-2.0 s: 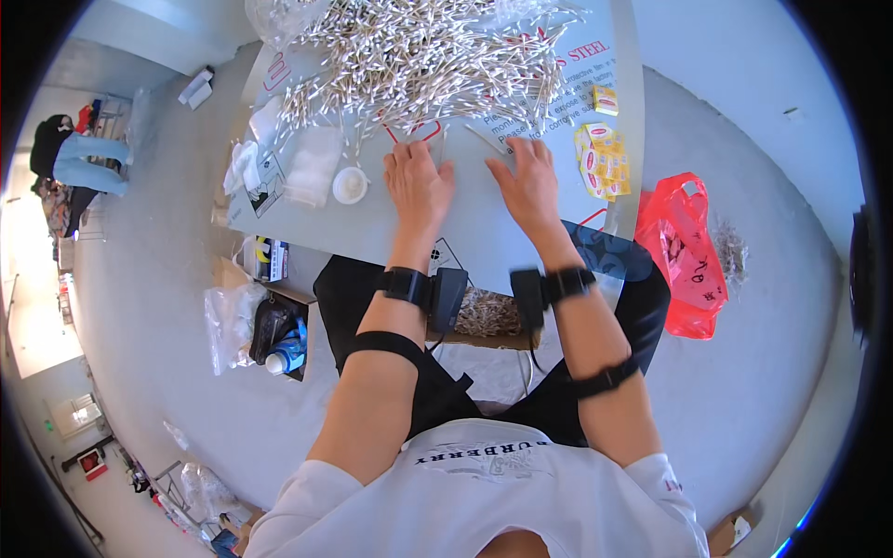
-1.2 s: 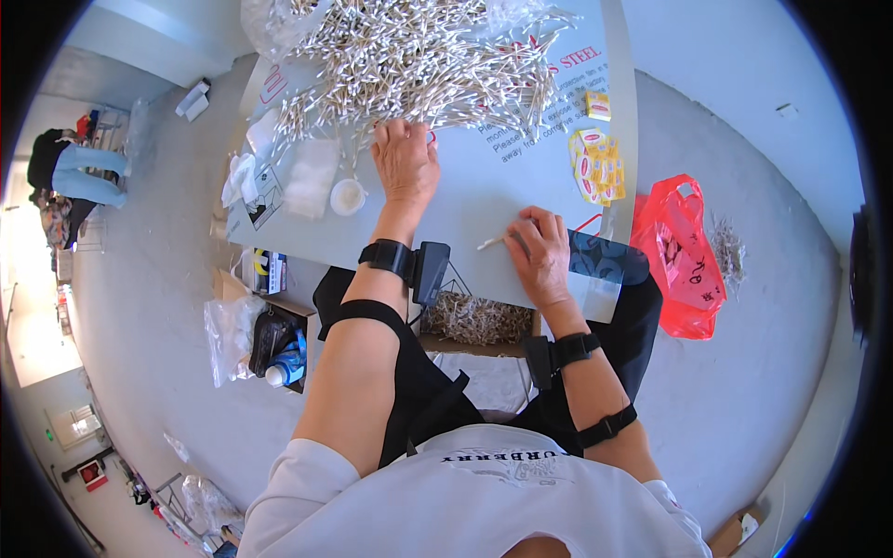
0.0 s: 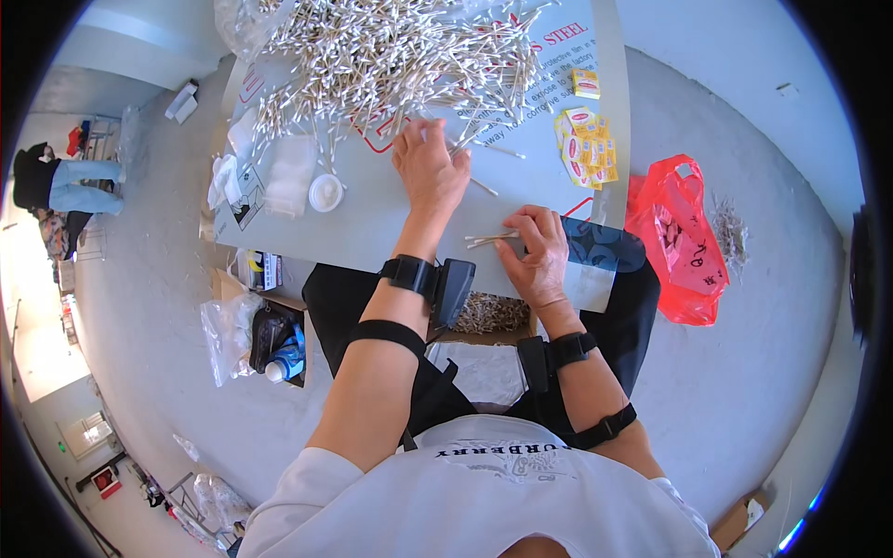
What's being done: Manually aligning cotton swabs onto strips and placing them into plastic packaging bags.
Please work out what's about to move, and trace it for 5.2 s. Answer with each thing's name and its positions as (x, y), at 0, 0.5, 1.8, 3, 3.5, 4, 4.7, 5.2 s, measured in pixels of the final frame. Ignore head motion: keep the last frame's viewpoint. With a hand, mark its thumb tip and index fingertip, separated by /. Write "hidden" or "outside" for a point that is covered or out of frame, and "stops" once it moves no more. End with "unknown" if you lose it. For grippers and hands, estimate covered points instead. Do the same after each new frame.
bunch of cotton swabs: (491, 239) (490, 235) (488, 241) (486, 222) (494, 228) (486, 219) stops
left hand: (456, 146)/(444, 126) (449, 188)/(448, 174) (459, 203)/(460, 178) (474, 138)/(478, 132) (491, 195)/(488, 187) (431, 132)/(435, 122) (464, 172)/(460, 150) (471, 185)/(463, 168)
right hand: (503, 245)/(510, 228) (500, 242)/(511, 215) (497, 216)/(502, 198) (494, 239)/(509, 202) (496, 235)/(507, 193) stops

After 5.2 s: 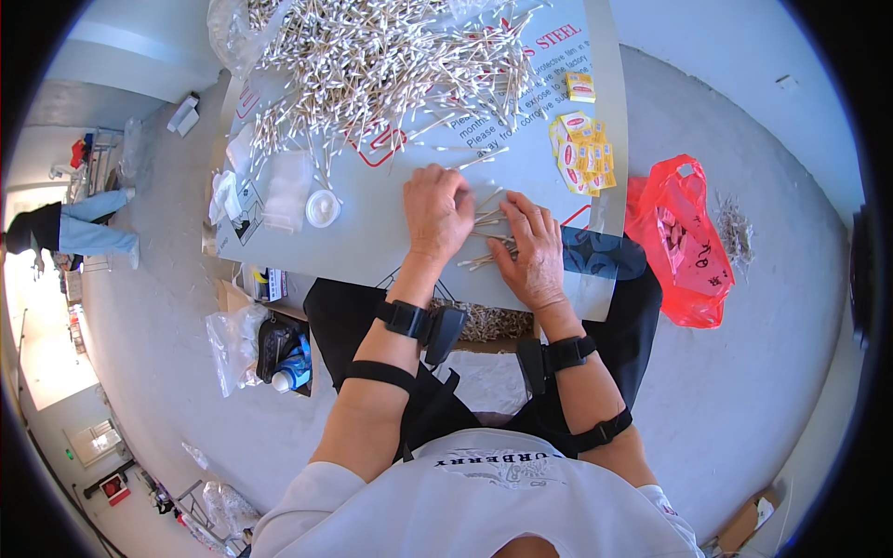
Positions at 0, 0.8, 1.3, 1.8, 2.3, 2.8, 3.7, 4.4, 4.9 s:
bunch of cotton swabs: (486, 232) (479, 230) (498, 224) (495, 225) (497, 224) stops
small clear plastic bag: hidden hidden hidden hidden hidden (288, 207) (404, 278) (511, 248) (548, 284)
left hand: (466, 195)/(457, 179) (457, 159)/(458, 153) (519, 246)/(494, 192) (486, 210)/(454, 170) (466, 204)/(448, 172) (284, 213)/(275, 207) (396, 270)/(395, 270) (356, 198)/(344, 217) (541, 294)/(529, 304)
right hand: (496, 242)/(507, 204) (499, 240)/(505, 209) (549, 216)/(547, 203) (553, 224)/(550, 199) (560, 202)/(557, 180) (517, 239)/(516, 244) (417, 256)/(402, 267) (523, 260)/(502, 247) (563, 290)/(547, 279)

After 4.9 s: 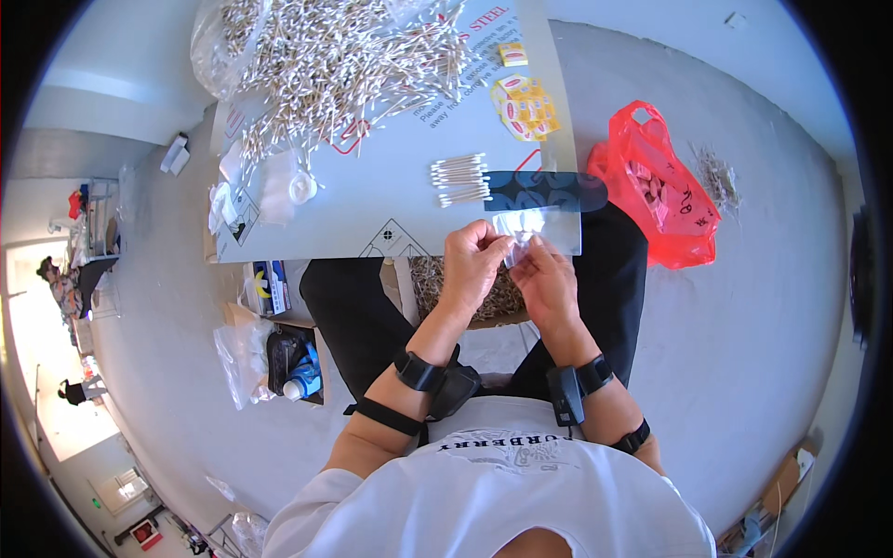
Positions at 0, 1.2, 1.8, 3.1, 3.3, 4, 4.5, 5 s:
small clear plastic bag: (518, 230) (601, 224) (615, 173) (608, 188) (598, 192) (582, 195) stops
left hand: (512, 239)/(503, 250) (589, 217)/(586, 213) (607, 167)/(611, 159) (576, 170)/(577, 166) (566, 173)/(567, 169) (535, 185)/(538, 171) (415, 157)/(409, 139) (440, 202)/(444, 175)
right hand: (534, 234)/(519, 230) (586, 231)/(592, 242) (608, 197)/(601, 197) (576, 208)/(578, 217) (560, 214)/(564, 223) (572, 226)/(577, 240) (513, 151)/(508, 133) (508, 178)/(507, 165)

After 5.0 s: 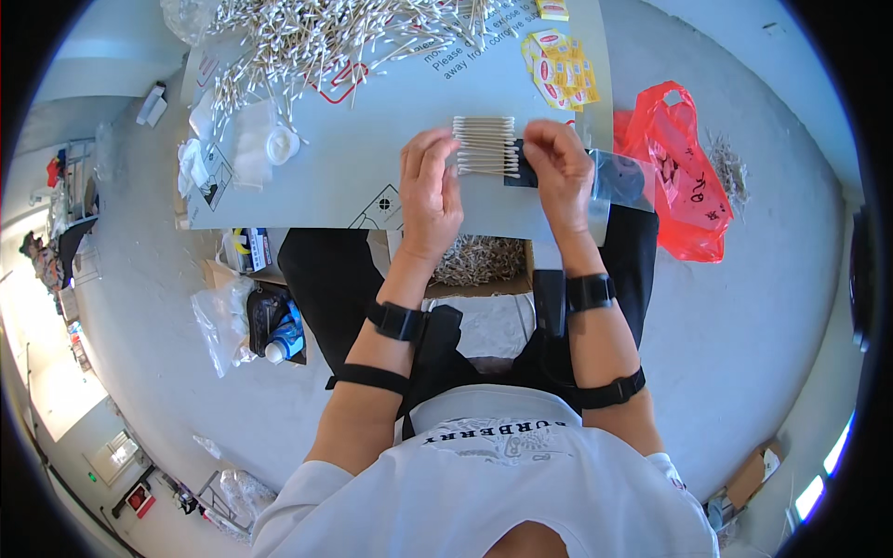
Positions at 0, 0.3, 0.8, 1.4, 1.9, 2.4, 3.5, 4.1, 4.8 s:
bunch of cotton swabs: (486, 145) (483, 148) (480, 150) (496, 158) (498, 157) (496, 159) (500, 161) (510, 160) (521, 159)
left hand: (446, 167)/(454, 136) (435, 175)/(436, 141) (464, 125)/(461, 96) (466, 107)/(466, 87) (468, 123)/(448, 92) (485, 156)/(462, 104) (522, 209)/(504, 133) unknown
right hand: (529, 146)/(529, 130) (513, 178)/(515, 173) (515, 175)/(516, 165) (522, 128)/(520, 104) (550, 130)/(542, 106) (530, 176)/(531, 122) (532, 186)/(531, 178) (527, 179)/(537, 159) (581, 172)/(596, 171)

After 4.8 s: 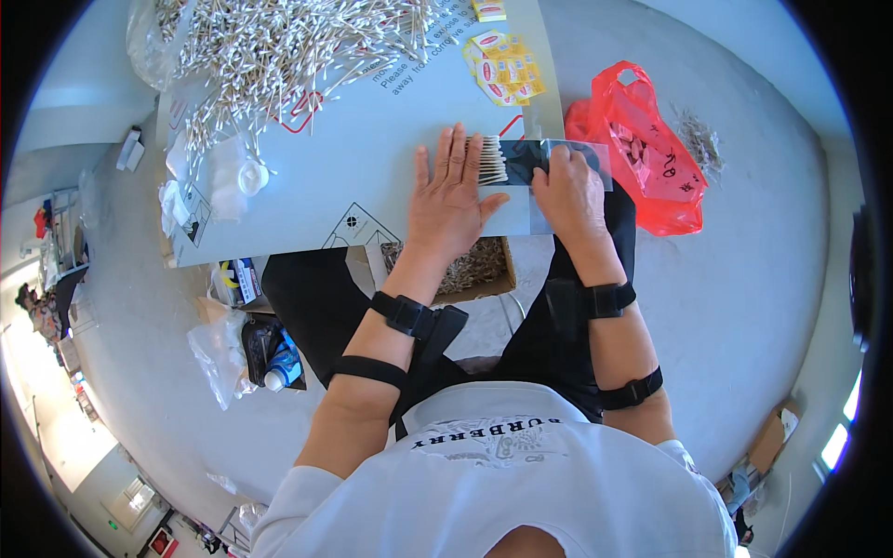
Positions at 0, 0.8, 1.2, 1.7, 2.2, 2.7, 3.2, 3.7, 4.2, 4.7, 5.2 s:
bunch of cotton swabs: (476, 160) (522, 163) (531, 166) (551, 160) (548, 163) (548, 166) (545, 164) (543, 167) (563, 163) stops
small clear plastic bag: (573, 165) (565, 162) (556, 165) (554, 163) (556, 167) (557, 169) (554, 168) (552, 171) (571, 167) stops
yellow paper label: hidden hidden hidden hidden hidden (492, 41) (484, 44) (486, 49) (556, 153) (533, 177) (552, 207)
left hand: (508, 197)/(481, 136) (546, 200)/(517, 140) (553, 200)/(533, 140) (514, 139)/(488, 101) (527, 144)/(506, 107) (514, 114)/(503, 87) (483, 82)/(472, 66) (487, 65)/(468, 52) (546, 144)/(530, 144) (516, 174)/(512, 185) (537, 200)/(533, 197)
right hand: (540, 164)/(555, 161) (550, 165)/(555, 169) (546, 163)/(552, 169) (598, 154)/(585, 159) (564, 145)/(566, 147) (569, 149)/(566, 152) (575, 152)/(567, 156) (598, 160)/(590, 158) (572, 175)/(579, 161) (549, 194)/(544, 204) (544, 211)/(537, 216)

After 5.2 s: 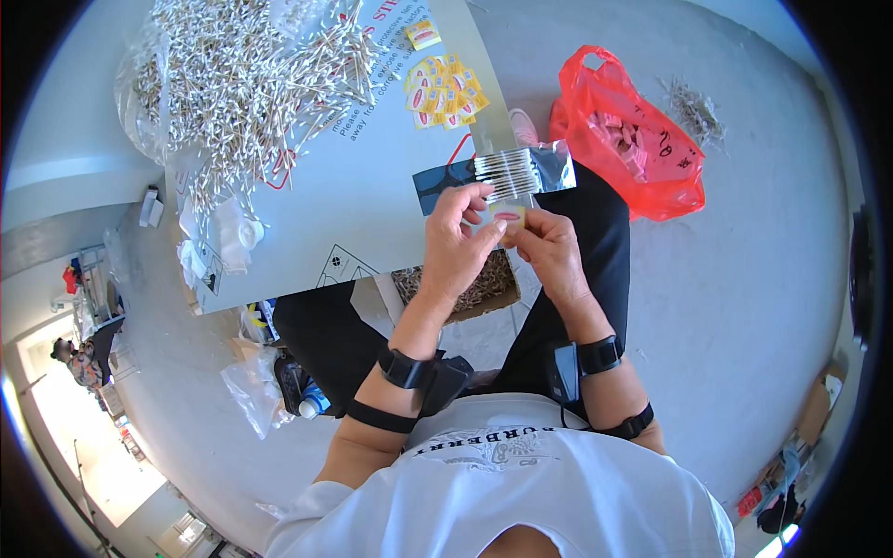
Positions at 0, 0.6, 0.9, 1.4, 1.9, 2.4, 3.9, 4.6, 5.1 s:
yellow paper label: (508, 219) (476, 175) (489, 179) (491, 176) (500, 177) (512, 175) stops
left hand: (499, 214)/(495, 211) (470, 168)/(462, 188) (479, 175)/(466, 188) (484, 172)/(473, 184) (493, 177)/(484, 186) (502, 171)/(483, 182) (333, 138)/(313, 121) (347, 207)/(305, 187) (349, 183)/(340, 183)
right hand: (511, 223)/(506, 228) (550, 189)/(542, 204) (542, 159)/(540, 168) (525, 163)/(528, 156) (527, 162)/(529, 157) (527, 162)/(527, 159) (432, 196)/(429, 184) (392, 172)/(385, 146) (383, 173)/(381, 163)

